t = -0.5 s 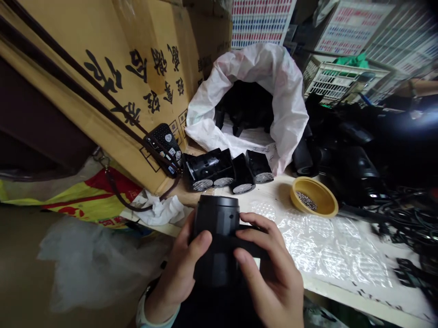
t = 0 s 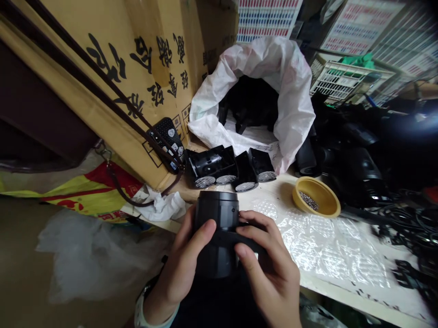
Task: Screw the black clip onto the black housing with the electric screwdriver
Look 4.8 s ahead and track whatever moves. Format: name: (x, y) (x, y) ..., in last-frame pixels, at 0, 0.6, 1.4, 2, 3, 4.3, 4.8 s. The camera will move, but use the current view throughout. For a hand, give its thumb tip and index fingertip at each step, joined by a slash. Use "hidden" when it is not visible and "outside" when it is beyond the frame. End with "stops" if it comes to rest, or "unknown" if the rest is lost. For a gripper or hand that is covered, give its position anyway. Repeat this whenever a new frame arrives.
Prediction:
black cylindrical housing: (216, 234) (218, 231) (226, 224) (228, 209) (224, 208) stops
black clip: (237, 241) (233, 235) (240, 226) (244, 208) stops
left hand: (209, 217)/(211, 201) (211, 213)/(210, 199) (219, 216)/(209, 193) (230, 206)/(231, 202) (229, 209)/(233, 205) (228, 221)/(226, 204) unknown
right hand: (238, 245)/(236, 233) (238, 238)/(235, 227) (246, 229)/(242, 219) (254, 206)/(246, 201) (309, 195)/(309, 196) (234, 216)/(231, 216) (234, 207)/(252, 185)

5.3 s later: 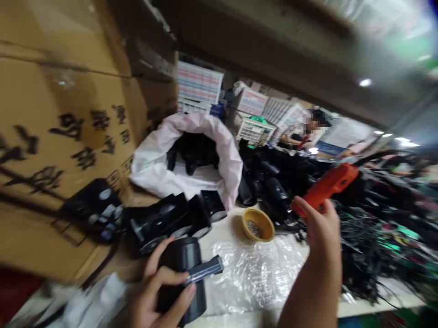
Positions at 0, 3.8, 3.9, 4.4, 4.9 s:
black cylindrical housing: (182, 279) (195, 252) (192, 257) (186, 278) (184, 283)
black clip: (203, 270) hidden hidden (171, 282) (169, 290)
right hand: (294, 196)/(305, 198) (180, 292)/(196, 228) (179, 299)/(195, 229) (249, 222)/(248, 226) (248, 225)/(247, 225)

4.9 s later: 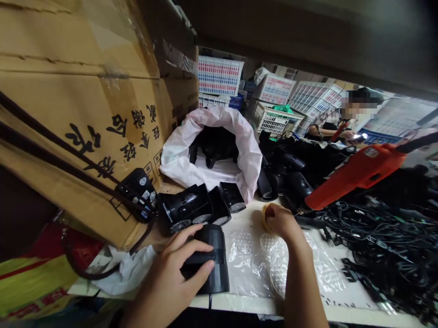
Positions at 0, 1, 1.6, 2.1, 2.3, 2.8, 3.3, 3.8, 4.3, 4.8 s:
orange electric screwdriver: (355, 176) (355, 176) (355, 176) (355, 172) (342, 180) (295, 201) (277, 194) (271, 194) (260, 197) (259, 204)
left hand: (204, 258)/(211, 254) (209, 256)/(215, 252) (206, 258)/(215, 255) (203, 253)/(210, 247) (209, 259)/(214, 254) (212, 254)/(216, 254) (211, 252)/(216, 251) (212, 252)/(219, 254) (213, 256)/(221, 255) (209, 256)/(219, 254)
right hand: (269, 217)/(267, 218) (217, 252)/(221, 252) (209, 248)/(216, 252) (330, 180)/(369, 182) (313, 186)/(326, 183) (281, 231)/(286, 205) (258, 217)/(260, 195) (259, 216)/(260, 195) (258, 215)/(262, 222) (264, 220)/(271, 202)

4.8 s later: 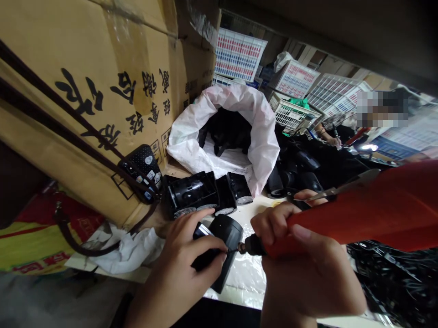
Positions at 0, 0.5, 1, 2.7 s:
orange electric screwdriver: hidden hidden (323, 220) (284, 226)
right hand: (300, 225)/(310, 204) (300, 228)/(313, 206) (299, 230)/(303, 209) (281, 229)/(300, 215)

